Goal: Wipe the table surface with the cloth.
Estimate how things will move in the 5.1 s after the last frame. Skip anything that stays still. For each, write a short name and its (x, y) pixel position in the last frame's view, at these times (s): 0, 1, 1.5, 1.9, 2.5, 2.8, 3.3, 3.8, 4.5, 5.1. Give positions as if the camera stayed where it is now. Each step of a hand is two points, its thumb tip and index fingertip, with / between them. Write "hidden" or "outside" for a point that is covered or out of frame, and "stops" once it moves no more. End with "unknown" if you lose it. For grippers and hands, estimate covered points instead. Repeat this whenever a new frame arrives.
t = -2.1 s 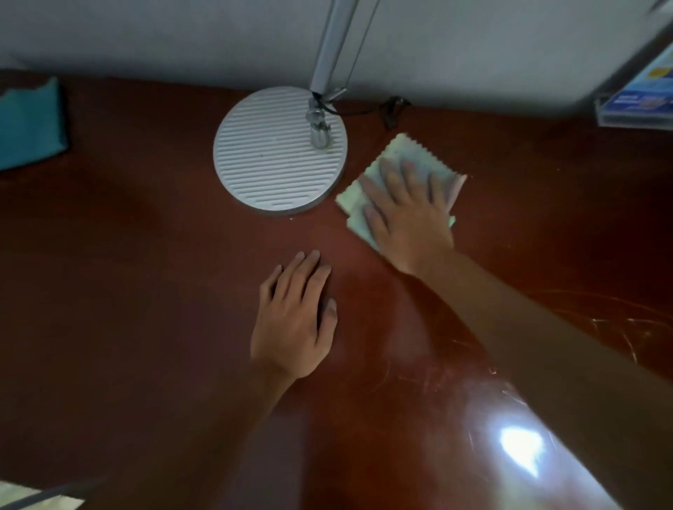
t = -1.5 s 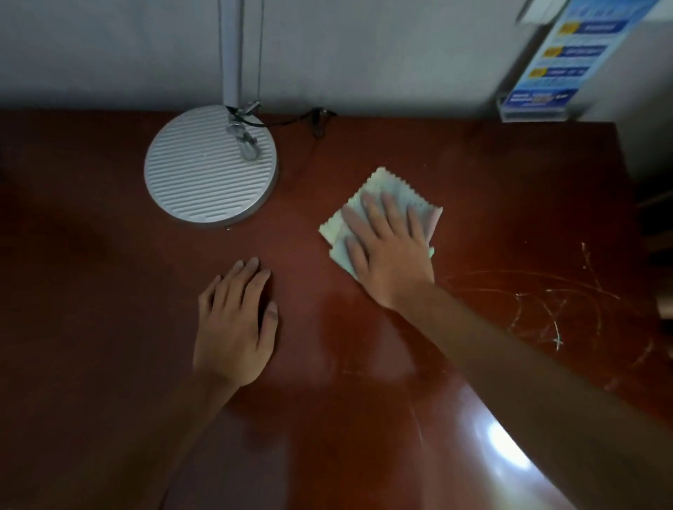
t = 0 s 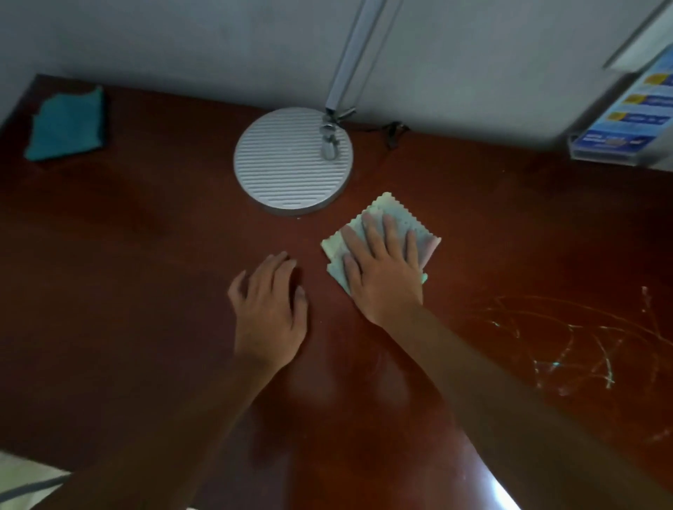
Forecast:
pale green and pink cloth: (381, 247) (292, 416) (297, 396) (348, 393) (397, 356) (400, 231) (378, 261) (350, 349) (394, 326) (474, 295)
left hand: (295, 287)/(289, 265) (252, 309)/(246, 286) (254, 313)/(243, 293) (325, 330)/(333, 302) (349, 323)/(354, 296) (337, 318)/(347, 286) (309, 324)/(312, 291) (311, 334)/(314, 300) (314, 336)/(322, 295) (425, 315)/(428, 284)
right hand: (350, 255)/(349, 227) (260, 447)/(253, 401) (266, 415)/(266, 371) (310, 412)/(318, 365) (359, 365)/(369, 322) (368, 234)/(375, 208) (351, 268)/(357, 238) (313, 366)/(317, 329) (365, 333)/(372, 296) (436, 311)/(442, 273)

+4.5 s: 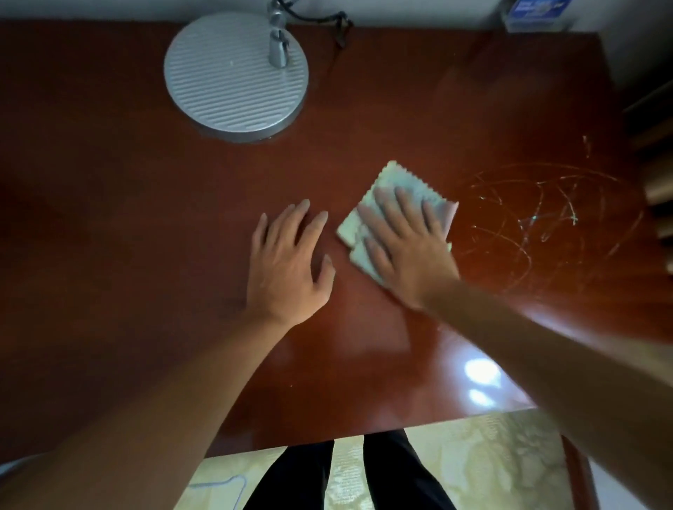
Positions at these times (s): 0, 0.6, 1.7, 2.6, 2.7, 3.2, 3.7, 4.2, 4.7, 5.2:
pale green and pink cloth: (397, 223) (459, 175) (484, 155) (480, 267) (492, 217) (545, 273) (556, 268) (536, 294) (530, 263) (534, 225)
left hand: (324, 254)/(318, 214) (423, 204)/(417, 176) (438, 203)/(424, 178) (443, 214)/(430, 184) (439, 213)/(428, 183) (490, 230)/(478, 202) (497, 232)/(479, 199) (498, 231)/(480, 200) (495, 225)/(472, 198) (487, 225)/(469, 198)
right hand: (373, 237)/(367, 202) (429, 200)/(424, 165) (459, 162)/(455, 136) (452, 281)/(444, 247) (467, 229)/(461, 198) (517, 283)/(511, 249) (529, 277)/(526, 241) (512, 311)/(501, 272) (504, 285)/(491, 247) (510, 241)/(500, 210)

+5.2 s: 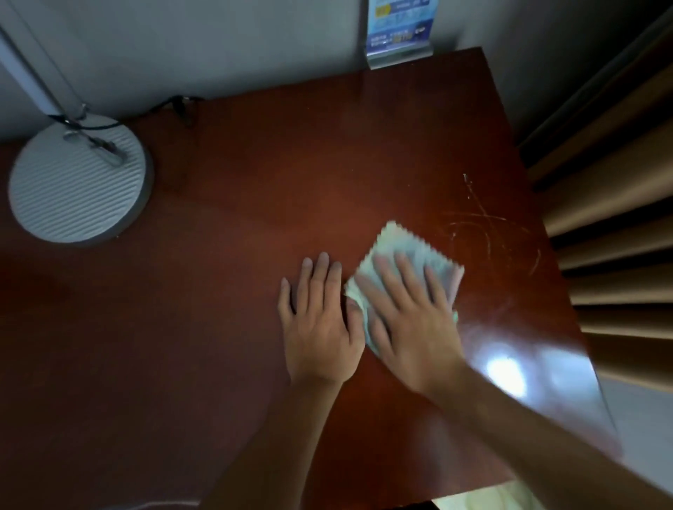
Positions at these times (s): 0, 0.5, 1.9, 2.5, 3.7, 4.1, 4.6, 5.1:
pale green and pink cloth: (403, 287) (362, 165) (395, 222) (424, 239) (496, 167) (444, 182) (445, 170) (456, 189)
left hand: (345, 296)/(331, 265) (344, 299)/(333, 264) (343, 297)/(331, 268) (345, 299)/(342, 269) (386, 270)/(379, 236) stops
right hand: (375, 310)/(369, 273) (335, 178)/(332, 150) (368, 241)/(360, 211) (391, 253)/(390, 218) (467, 164)/(472, 137) (420, 191)/(412, 164) (420, 180)/(411, 153) (430, 199)/(424, 170)

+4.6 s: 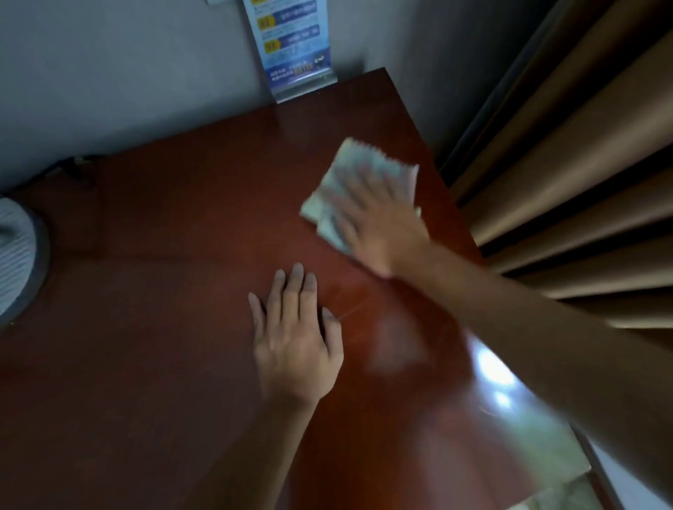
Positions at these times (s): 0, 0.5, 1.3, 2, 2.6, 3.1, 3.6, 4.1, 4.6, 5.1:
pale green and pink cloth: (363, 198) (377, 215) (378, 272) (405, 356) (447, 347) (393, 372) (364, 391) (329, 350) (319, 332) (166, 320)
left hand: (319, 308)/(303, 278) (317, 309)/(306, 275) (321, 305)/(303, 278) (325, 305)/(304, 278) (335, 300)/(304, 276) (335, 308)/(307, 279) (288, 372)/(272, 324) (278, 398)/(259, 358) (274, 400)/(257, 363) (270, 411)/(257, 377)
right hand: (338, 213)/(329, 183) (351, 230)/(345, 199) (349, 294)/(349, 254) (375, 380)/(366, 331) (412, 366)/(404, 323) (369, 400)/(351, 357) (338, 426)/(319, 383) (304, 387)/(286, 345) (293, 363)/(281, 320) (140, 352)/(125, 316)

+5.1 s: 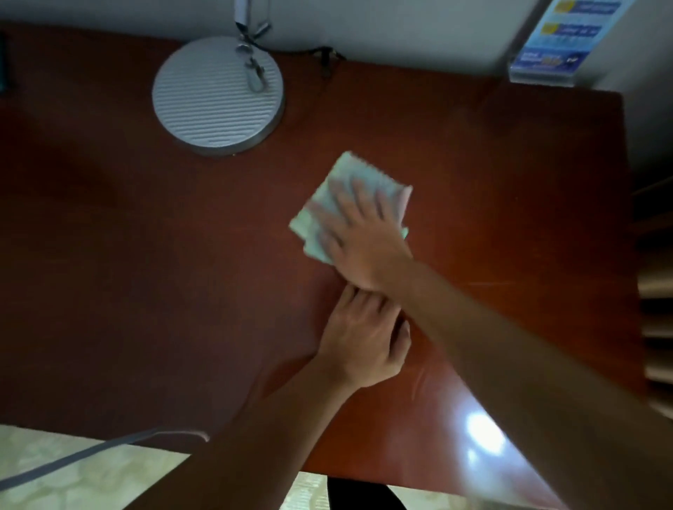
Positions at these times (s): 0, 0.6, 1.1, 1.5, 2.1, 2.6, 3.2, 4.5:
pale green and pink cloth: (351, 211) (177, 257) (20, 268) (2, 269) (43, 343) (335, 408) (577, 450) (397, 312)
left hand: (400, 324)/(396, 293) (102, 322)/(119, 295) outside outside (8, 318)/(27, 279) (224, 410)/(248, 368) (282, 439)/(293, 385) (217, 348)/(228, 300)
right hand: (327, 224)/(318, 192) (165, 283)/(161, 250) (19, 294)/(23, 267) (4, 302)/(5, 268) (31, 370)/(35, 329) (304, 406)/(319, 363) (540, 419)/(566, 390) (361, 310)/(376, 275)

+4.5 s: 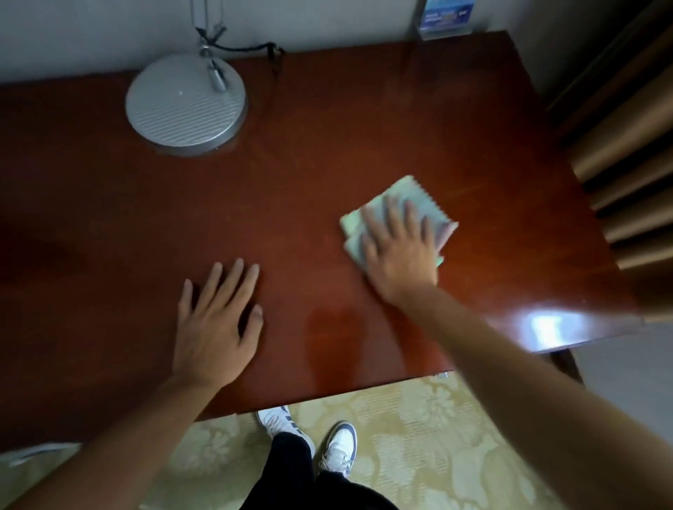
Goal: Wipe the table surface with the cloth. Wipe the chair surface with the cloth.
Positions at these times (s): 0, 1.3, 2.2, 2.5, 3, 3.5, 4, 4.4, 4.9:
pale green and pink cloth: (399, 226) (190, 200) (59, 216) (55, 178) (52, 143) (71, 154) stops
left hand: (255, 308)/(250, 268) (184, 312)/(187, 278) outside outside outside outside outside outside unknown
right hand: (368, 237)/(370, 211) (131, 213)/(134, 188) outside outside outside outside outside outside outside

